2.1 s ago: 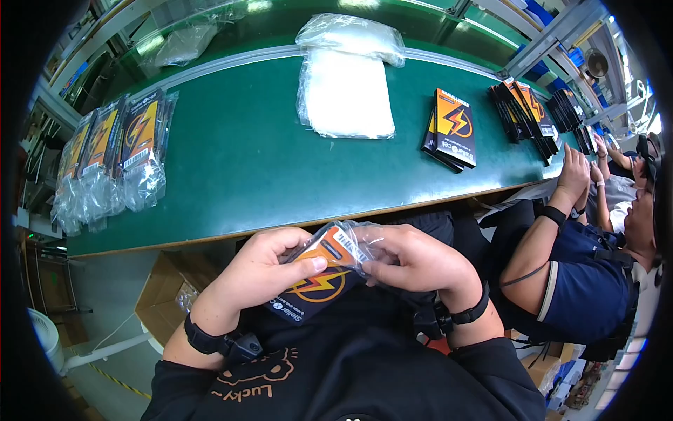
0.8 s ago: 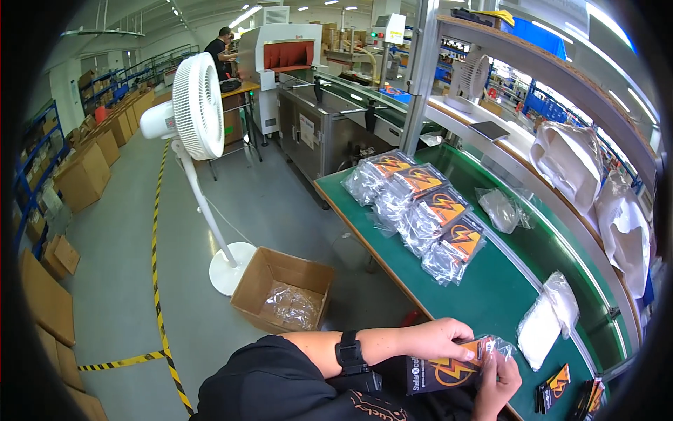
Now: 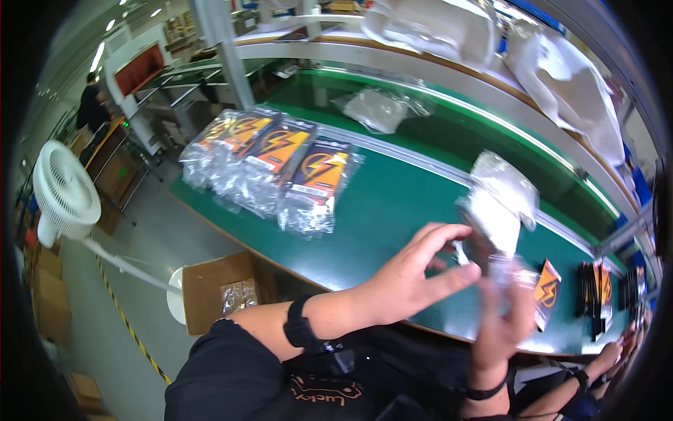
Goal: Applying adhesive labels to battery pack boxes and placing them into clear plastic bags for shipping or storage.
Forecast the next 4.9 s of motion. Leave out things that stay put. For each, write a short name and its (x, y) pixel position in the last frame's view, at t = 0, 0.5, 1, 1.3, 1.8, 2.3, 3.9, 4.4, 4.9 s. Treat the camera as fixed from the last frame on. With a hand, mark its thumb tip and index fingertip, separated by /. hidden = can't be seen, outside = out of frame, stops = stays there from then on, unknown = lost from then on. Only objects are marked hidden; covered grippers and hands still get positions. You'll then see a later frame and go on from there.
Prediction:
orange and black battery box in clear bag: (486, 258) (328, 175) stops
left hand: (470, 283)/(463, 245) (340, 207)/(334, 160) (420, 296)/(427, 257) (415, 295)/(426, 258) (415, 295)/(428, 261) (252, 299)/(194, 196) (454, 365)/(416, 250) (500, 327)/(521, 277) (442, 420)/outside
right hand: (488, 287)/(501, 267) outside (609, 292)/(603, 282) (619, 312)/(619, 297) (606, 323)/(611, 312) (598, 336)/(606, 330) (436, 397)/(440, 367) (511, 380)/(548, 299) outside/(576, 396)

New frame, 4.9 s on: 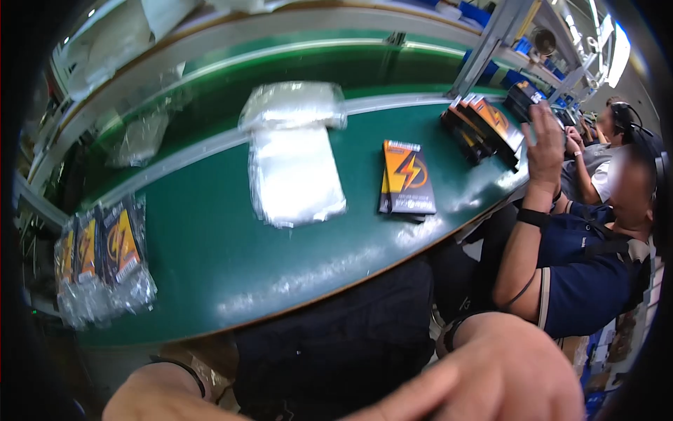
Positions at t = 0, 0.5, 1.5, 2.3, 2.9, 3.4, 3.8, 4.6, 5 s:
orange and black battery box: (408, 177) (408, 177) (396, 200) (406, 195) (418, 184) (398, 186) (385, 240) (329, 273) (322, 258)
orange and black battery box: (391, 196) (391, 196) (384, 216) (395, 197) stops
clear plastic bag: hidden hidden hidden hidden hidden (291, 176) (285, 173) (291, 189) (299, 196)
right hand: (534, 381)/(484, 403) (580, 385)/(541, 405) (415, 205)/(419, 150) (433, 204)/(438, 177) (406, 220)/(436, 192) (382, 200)/(413, 172) (386, 200)/(339, 215) (322, 253)/(314, 226) (328, 236)/(331, 239)

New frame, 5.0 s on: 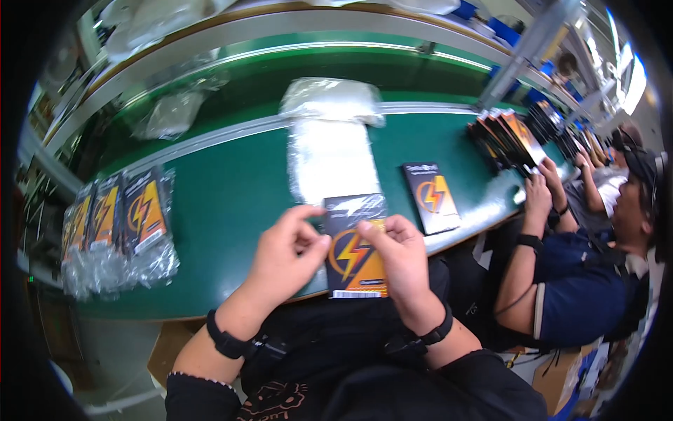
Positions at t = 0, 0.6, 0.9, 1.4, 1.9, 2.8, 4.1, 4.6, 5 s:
orange and black battery box: (356, 246) (334, 186) (377, 258) (157, 192) (134, 194) (134, 209) stops
orange and black battery box: (431, 197) (431, 197) (431, 197) (431, 197) (422, 192) (412, 208) (368, 263) (383, 263) (396, 256)
clear plastic bag: (342, 184) (332, 197) (373, 259) (152, 207) (136, 213) (137, 227) stops
left hand: (323, 237)/(322, 215) (334, 265)/(344, 240) (300, 239)/(340, 240) (151, 211)/(145, 178) (142, 209)/(133, 193) (322, 206)/(330, 194) (331, 218)/(329, 204) (318, 205)/(326, 193) (335, 213)/(330, 209)
right hand: (365, 225)/(366, 229) (345, 254)/(377, 179) (338, 284)/(324, 282) (336, 277)/(330, 253) (409, 205)/(443, 175) (399, 222)/(423, 191) (372, 245)/(347, 215) (393, 245)/(364, 219) (399, 240)/(372, 215)

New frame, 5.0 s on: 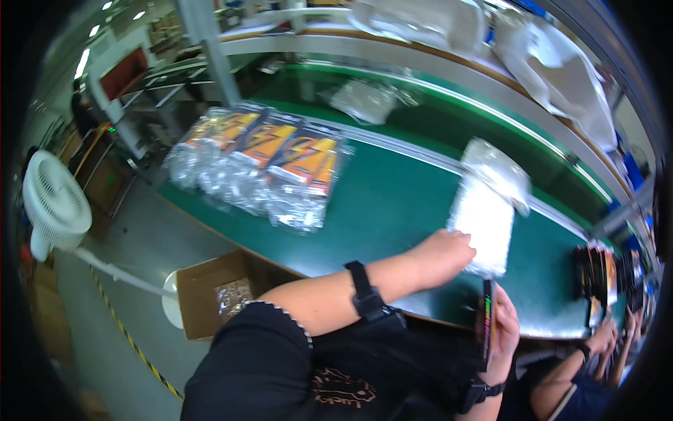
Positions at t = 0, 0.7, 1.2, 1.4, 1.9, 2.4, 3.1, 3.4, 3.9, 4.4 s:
orange and black battery box: (488, 321) (492, 293) (480, 284) (484, 283) (478, 289) (470, 294) (476, 285) (460, 292) (521, 309) (374, 135)
clear plastic bag: (482, 226) (483, 219) (484, 218) (480, 216) (478, 216) (473, 216) (472, 235) (474, 240) (517, 319) (371, 139)
left hand: (466, 264)/(464, 259) (468, 253)/(468, 250) (474, 247)/(470, 246) (474, 242)/(470, 241) (467, 238)/(465, 238) (453, 241)/(454, 243) (460, 286)/(459, 276) (467, 266)/(475, 258) (477, 297)/(483, 303) (351, 174)/(363, 130)
right hand: (499, 310)/(489, 281) (501, 298)/(492, 278) (491, 286)/(487, 269) (494, 283)/(487, 264) (488, 290)/(485, 270) (481, 291)/(477, 266) (497, 277)/(494, 270) (483, 289)/(470, 284) (548, 315)/(552, 307) (438, 321)/(448, 281)

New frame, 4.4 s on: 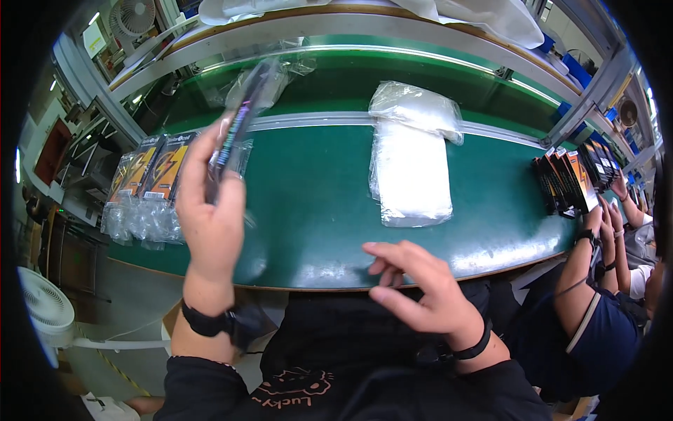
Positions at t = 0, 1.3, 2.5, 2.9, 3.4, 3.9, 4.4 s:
orange and black battery box: (240, 126) (211, 158) (246, 187) (295, 227) (277, 177) (90, 182) (104, 165)
clear plastic bag: (240, 132) (215, 178) hidden hidden hidden hidden hidden
stack of bagged battery boxes: (213, 193) (213, 193) (240, 193) (292, 209) (273, 199) (104, 199) (112, 185)
left hand: (230, 175)/(224, 128) (102, 179)/(107, 194) (211, 238)/(215, 176) (278, 259)/(253, 193) (226, 221)/(240, 197) (69, 217)/(88, 203) (86, 174)/(100, 174)
right hand: (379, 293)/(370, 249) (216, 170)/(260, 165) (212, 235)/(241, 123) (285, 268)/(279, 204) (241, 217)/(247, 201) (214, 226)/(237, 200) (286, 220)/(296, 213)

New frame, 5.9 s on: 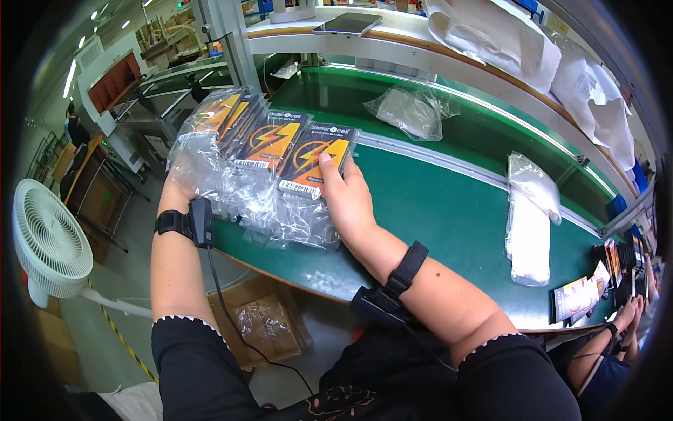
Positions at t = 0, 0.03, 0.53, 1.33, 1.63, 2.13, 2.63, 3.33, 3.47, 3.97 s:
stack of bagged battery boxes: (208, 137) (208, 137) (210, 137) (199, 140) (199, 141) (203, 141) (205, 152) (230, 138) stops
stack of bagged battery boxes: (313, 181) (313, 181) (312, 188) (256, 146) (260, 139) (260, 144) (261, 156) (259, 166) stops
left hand: (197, 136)/(211, 135) (196, 137)/(211, 135) (201, 135)/(215, 132) (203, 107)/(212, 114) (195, 114)/(204, 105) (196, 106)/(227, 117) (183, 117)/(222, 131) (364, 321)/(358, 305) (382, 310)/(386, 306) (492, 307)/(497, 301)
right hand: (325, 159)/(335, 159) (324, 158)/(335, 157) (317, 157)/(314, 165) (258, 97)/(269, 119) (308, 63)/(318, 100) (295, 100)/(271, 132) (315, 118)/(285, 157) (391, 232)/(388, 242) (463, 304)/(462, 275) (586, 290)/(608, 301)

